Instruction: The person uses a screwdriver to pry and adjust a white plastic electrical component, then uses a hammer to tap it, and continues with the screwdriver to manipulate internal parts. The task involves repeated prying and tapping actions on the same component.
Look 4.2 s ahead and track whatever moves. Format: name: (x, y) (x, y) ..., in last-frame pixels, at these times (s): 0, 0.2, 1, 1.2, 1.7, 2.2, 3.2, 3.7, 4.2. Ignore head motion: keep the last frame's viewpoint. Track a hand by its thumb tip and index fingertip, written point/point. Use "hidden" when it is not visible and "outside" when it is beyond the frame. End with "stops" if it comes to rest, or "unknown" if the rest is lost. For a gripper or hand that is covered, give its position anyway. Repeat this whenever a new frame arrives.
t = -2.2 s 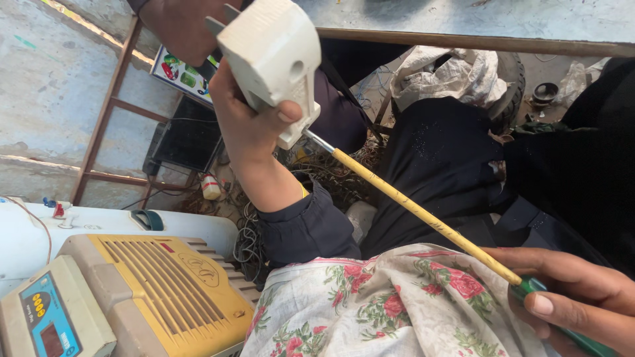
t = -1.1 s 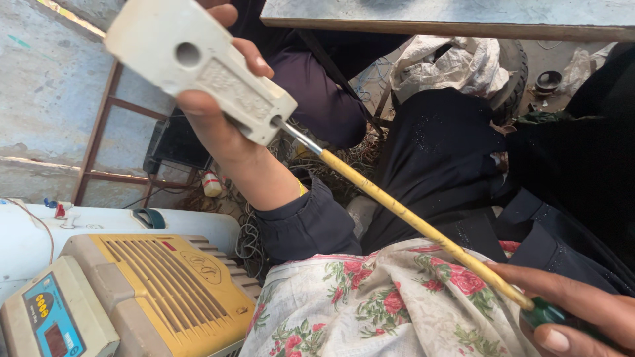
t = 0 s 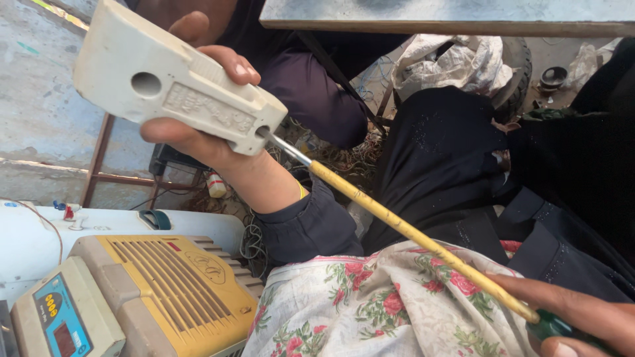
white electrical fuse holder: (179, 84) (170, 80) (208, 80) (242, 80) (242, 60) (277, 34) (195, 58) (241, 52) (217, 82)
long yellow screwdriver with green handle: (437, 250) (433, 251) (438, 242) (441, 241) (445, 222) (455, 196) (456, 236) (467, 227) (463, 230)
left hand: (145, 138)/(148, 26) (125, 128)/(156, 22) (222, 137)/(167, 22) (275, 150)/(222, 30) (258, 122)/(221, 35) (311, 87)/(269, 13) (151, 98)/(185, 6) (259, 110)/(246, 28) (251, 143)/(158, 31)
right hand: (531, 333)/(502, 276) (534, 335)/(503, 278) (526, 312)/(493, 268) (525, 306)/(492, 265) (503, 287)/(481, 244) (524, 289)/(509, 219) (536, 330)/(510, 268) (548, 312)/(520, 261) (543, 315)/(516, 262)

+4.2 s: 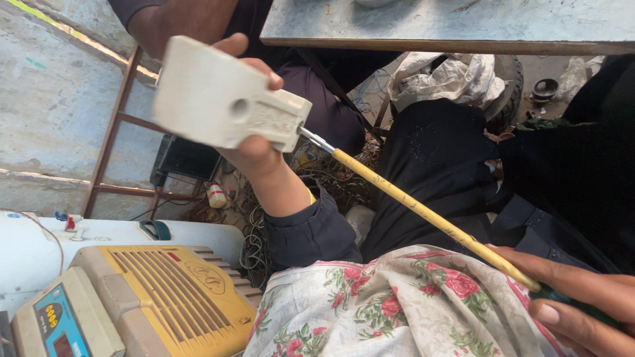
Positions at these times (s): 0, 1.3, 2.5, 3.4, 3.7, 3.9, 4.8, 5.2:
white electrical fuse holder: (230, 99) (254, 93) (252, 81) (251, 86) (248, 126) (227, 164) (172, 178) (171, 178)
long yellow screwdriver with green handle: (451, 230) (447, 230) (463, 228) (461, 240) (457, 244) (442, 256) (429, 259) (422, 251)
left hand: (260, 150)/(179, 57) (269, 140)/(194, 45) (261, 95)/(240, 29) (260, 150)/(238, 37) (274, 195)/(231, 45) (244, 237)/(180, 110) (169, 251)/(120, 133) (176, 251)/(103, 166)
right hand: (526, 304)/(502, 258) (521, 288)/(493, 256) (545, 341)/(518, 269) (545, 328)/(516, 271) (541, 319)/(508, 274) (529, 324)/(500, 278) (525, 328)/(501, 273) (527, 323)/(503, 268)

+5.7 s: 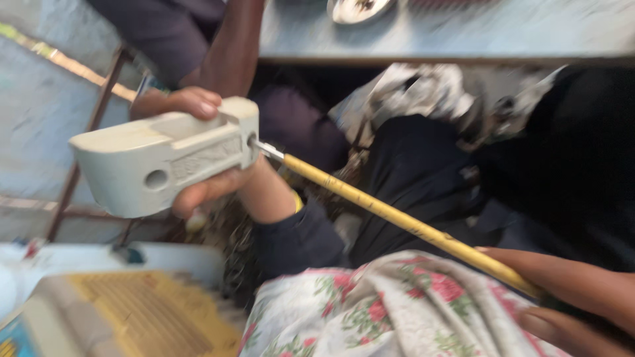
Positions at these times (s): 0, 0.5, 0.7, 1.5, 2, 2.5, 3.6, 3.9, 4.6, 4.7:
white electrical fuse holder: (169, 159) (211, 85) (219, 86) outside outside outside outside outside outside outside
long yellow screwdriver with green handle: (427, 232) (477, 208) (497, 225) (616, 193) outside outside outside outside outside outside
left hand: (191, 212)/(142, 113) (215, 132)/(222, 45) (196, 157)/(212, 4) outside outside outside outside outside outside outside
right hand: (505, 297)/(480, 236) (537, 281)/(505, 207) (570, 310)/(528, 229) outside outside outside outside outside outside outside

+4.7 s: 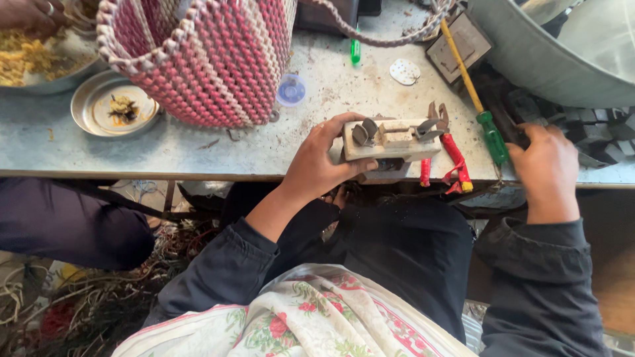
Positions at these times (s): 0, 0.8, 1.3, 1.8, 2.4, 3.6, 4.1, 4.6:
white electrical fuse holder: (392, 140) (382, 138) (397, 138) (382, 129) (378, 129) (369, 123) (351, 121) (351, 127)
claw hammer: (504, 119) (534, 121) (532, 163) (519, 161) (443, 198) (472, 180) (468, 176) (426, 188)
left hand: (375, 169)/(360, 118) (360, 185)/(369, 149) (390, 156)/(383, 125) (375, 145)/(370, 115) (372, 143)/(365, 113) (364, 140)/(357, 113) (346, 124)/(344, 100) (346, 130)/(341, 104)
right hand: (507, 145)/(520, 131) (524, 167)/(536, 144) (504, 217)/(525, 184) (492, 214)/(509, 175) (443, 238)/(454, 202) (461, 197)/(475, 153) (461, 203)/(474, 158) (417, 217)/(429, 181)

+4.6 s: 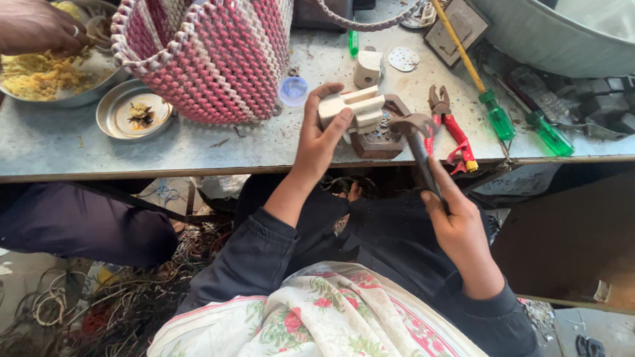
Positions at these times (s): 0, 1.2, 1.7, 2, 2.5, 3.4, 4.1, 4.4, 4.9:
white electrical fuse holder: (352, 110) (330, 85) (361, 86) (368, 90) (363, 104) (373, 105) (378, 100) (385, 98) (389, 99)
claw hammer: (421, 154) (417, 153) (420, 147) (422, 150) (423, 150) (424, 156) (444, 137) (446, 123) (440, 142)
left hand: (347, 113)/(342, 89) (297, 83)/(342, 70) (335, 95)/(370, 78) (343, 101)/(378, 88) (366, 104)/(372, 89) (394, 94)/(373, 85) (402, 95)/(381, 86) (409, 99)/(386, 80) (405, 100)/(389, 82)
right hand: (424, 196)/(434, 159) (416, 192)/(430, 156) (417, 190)/(431, 155) (419, 192)/(433, 156) (418, 191)/(432, 156) (431, 201)/(442, 164) (452, 191)/(457, 154) (451, 175)/(461, 137) (444, 193)/(454, 155)

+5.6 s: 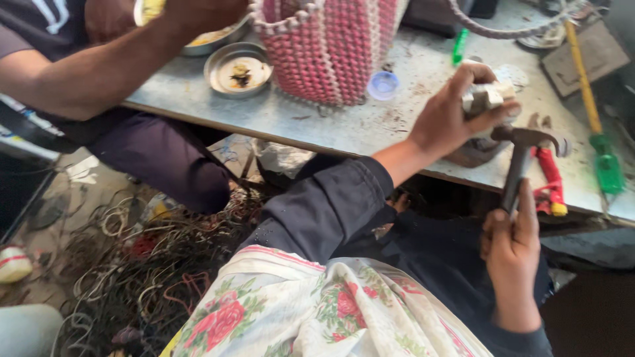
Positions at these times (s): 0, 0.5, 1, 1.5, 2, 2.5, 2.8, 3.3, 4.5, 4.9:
white electrical fuse holder: (488, 104) (509, 86) (506, 88) (499, 103) (507, 105) (508, 102) (520, 113) hidden hidden hidden
claw hammer: (519, 167) (545, 166) (581, 172) outside outside outside (552, 136) (575, 132) (554, 137) (570, 140)
left hand: (514, 114)/(487, 80) (546, 51)/(521, 59) (530, 52)/(538, 49) (507, 61)/(512, 78) (513, 57)/(516, 82) (540, 63)/(530, 61) (538, 152)/(565, 53) (544, 163)/(573, 39) (540, 162)/(581, 51) (540, 155)/(572, 53)
right hand: (498, 214)/(529, 181) (516, 209)/(549, 181) (552, 212)/(588, 185) (589, 217)/outside outside/(634, 203) (603, 203)/outside (529, 195)/(557, 159) (557, 196)/(592, 155) (532, 194)/(566, 159) (543, 193)/(581, 159)

